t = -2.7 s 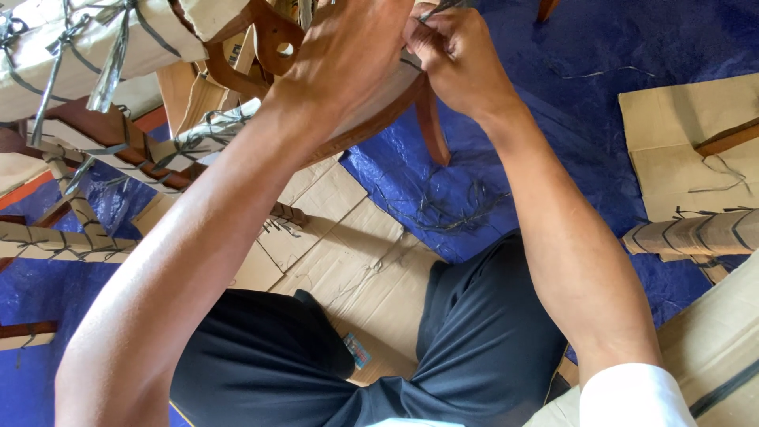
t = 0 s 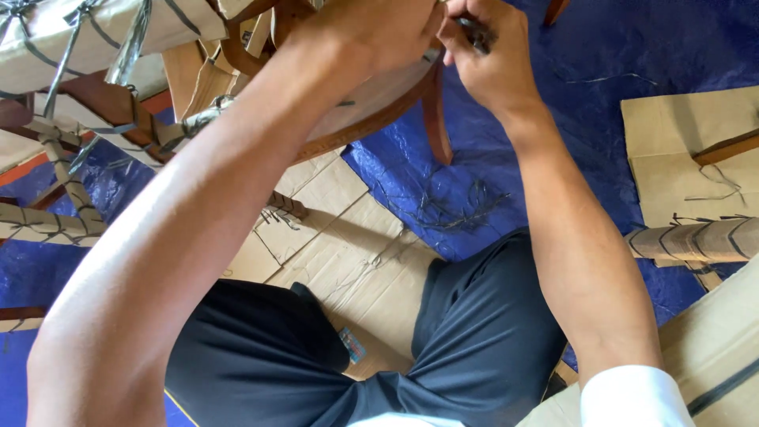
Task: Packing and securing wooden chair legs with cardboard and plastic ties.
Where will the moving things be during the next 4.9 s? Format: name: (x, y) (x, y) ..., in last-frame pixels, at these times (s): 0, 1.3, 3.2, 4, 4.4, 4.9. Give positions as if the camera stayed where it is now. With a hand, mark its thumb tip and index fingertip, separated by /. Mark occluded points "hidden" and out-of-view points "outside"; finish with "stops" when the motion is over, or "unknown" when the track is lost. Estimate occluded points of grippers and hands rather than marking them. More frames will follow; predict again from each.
single black plastic tie: (457, 24) (428, 18) (422, 33) (419, 32) (420, 29) (412, 33)
right hand: (439, 21)/(443, 25) (426, 21)/(414, 25) (427, 25)/(422, 27) (425, 18)/(436, 12) (418, 16)/(420, 16) (417, 18)/(412, 15)

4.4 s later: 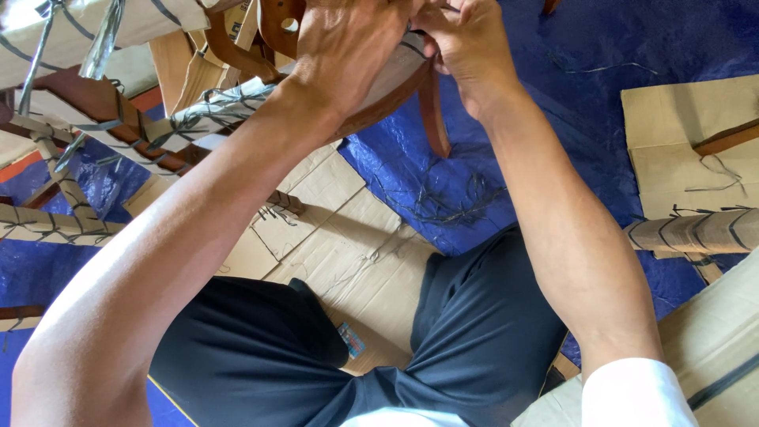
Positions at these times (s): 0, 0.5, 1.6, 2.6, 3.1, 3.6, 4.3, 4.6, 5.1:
wooden chair: (282, 45) (282, 45) (282, 45) (289, 84) (225, 90) (215, 122) (208, 124) stops
bundle of black plastic ties: (457, 205) (457, 205) (457, 205) (457, 205) (457, 205) (457, 205) (457, 205) (457, 205) (421, 181)
single black plastic tie: (415, 32) (407, 36) (309, 111) stops
right hand: (414, 16)/(416, 16) (413, 18)/(408, 15) (445, 66)/(454, 52) (437, 76)/(458, 47) (376, 114)/(403, 95) (365, 136)/(392, 127) (455, 136)/(466, 126) (461, 192)/(474, 155) (438, 217)/(449, 187)

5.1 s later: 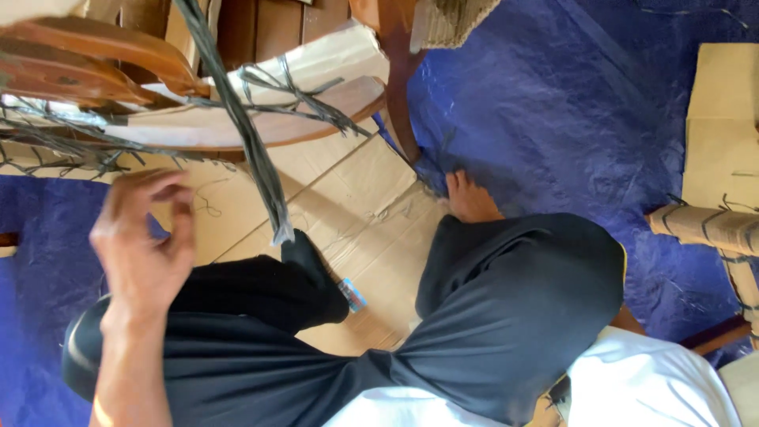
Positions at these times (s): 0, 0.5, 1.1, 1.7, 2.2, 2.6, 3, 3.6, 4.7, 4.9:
bundle of black plastic ties: (441, 166) (463, 180) (557, 136) (553, 149) (530, 185) (444, 229) (361, 259) (251, 339) stops
long cardboard strip: hidden hidden hidden hidden hidden hidden hidden (177, 47) (186, 187) (177, 213)
left hand: (176, 199)/(178, 184) (208, 207)/(206, 187) (183, 228)/(173, 216) (188, 222)/(143, 176) (316, 246)/(312, 212) (480, 238)/(454, 195) (387, 251)/(375, 236) (257, 142)/(225, 116) (224, 249)/(214, 240) (170, 297)/(156, 311)
right hand: (453, 199)/(469, 163) (463, 169)/(463, 170) (562, 103)/(565, 116) (565, 119)/(559, 135) (541, 127)/(527, 142) (466, 166)/(450, 171) (441, 206)/(447, 181) (428, 206)/(424, 191) stops

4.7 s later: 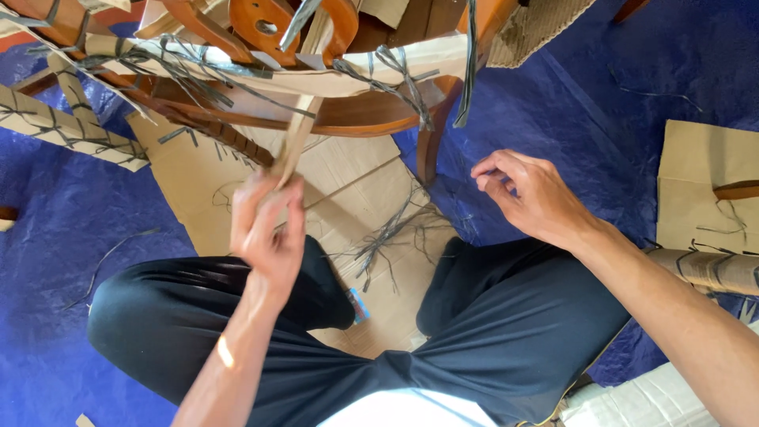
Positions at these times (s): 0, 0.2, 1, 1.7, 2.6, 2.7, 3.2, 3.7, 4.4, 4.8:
bundle of black plastic ties: (382, 240) (382, 240) (382, 240) (382, 240) (382, 240) (382, 240) (361, 212) hidden (496, 90) (449, 70)
long cardboard strip: (299, 125) (273, 151) (391, 248) (441, 241) (319, 213) (313, 203) (301, 191) (348, 173) stops
left hand: (299, 194)/(300, 179) (237, 232)/(223, 242) (369, 378)/(362, 356) (394, 364)/(385, 344) (323, 216)/(324, 215) (313, 201)/(316, 198) (316, 208)/(302, 201) (378, 170)/(377, 132) (392, 149)/(388, 139) (365, 114)/(373, 99)
right hand: (480, 184)/(478, 174) (479, 179)/(477, 171) (463, 220)/(459, 205) (453, 262)/(439, 252) (420, 204)/(416, 201) (405, 217)/(397, 209) (381, 221)/(377, 220) (426, 168)/(433, 160) (417, 165)/(422, 147) (454, 139)/(453, 126)

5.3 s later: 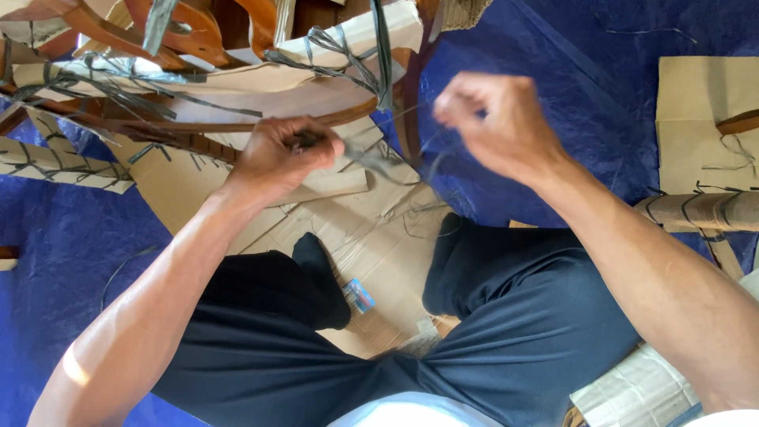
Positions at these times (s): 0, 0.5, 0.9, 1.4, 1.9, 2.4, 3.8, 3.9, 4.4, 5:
bundle of black plastic ties: (338, 147) (354, 216) stops
single black plastic tie: (436, 109) (476, 83) (387, 71) (380, 57) (398, 45) (388, 14) (376, 19) (388, 24) (369, 36) (391, 22)
left hand: (337, 154)/(340, 147) (340, 151)/(349, 133) (373, 17)/outside outside outside (377, 29)/(399, 16) (334, 57)/outside (370, 75)/outside (360, 59)/(378, 21) (358, 91)/(368, 69)
right hand: (436, 108)/(435, 120) (481, 79)/(471, 95) (403, 68)/(387, 71) (397, 53)/(381, 53) (419, 87)/(402, 80) (420, 2)/(405, 28) (392, 27)/(402, 37) (396, 28)/(406, 39) (391, 34)/(395, 34) outside

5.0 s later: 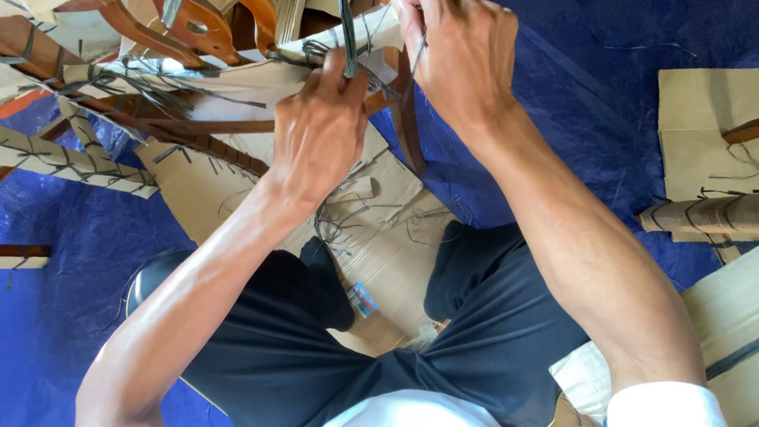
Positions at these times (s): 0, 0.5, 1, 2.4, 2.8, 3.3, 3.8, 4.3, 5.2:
bundle of black plastic ties: (328, 213) (328, 213) (328, 213) (328, 213) (328, 213) (336, 210) (349, 212) (365, 173) (364, 192)
single black plastic tie: (379, 33) (378, 41) (354, 49) (361, 55) (378, 74) (375, 85) stops
left hand: (350, 99)/(359, 78) (363, 107)/(369, 98) (343, 55)/(340, 45) (341, 29)/(344, 12) (333, 44)/(332, 27) (333, 209)/(333, 205) (361, 198)/(353, 197) (370, 186)/(361, 189) (375, 185)/(363, 159)
right hand: (407, 5)/(415, 7) (388, 11)/(396, 8) (369, 37)/(368, 31) (392, 43)/(393, 38) (402, 87)/(405, 67) (436, 143)/(451, 130) (427, 138)/(450, 133) (429, 144)/(433, 142) (407, 136)/(414, 146)

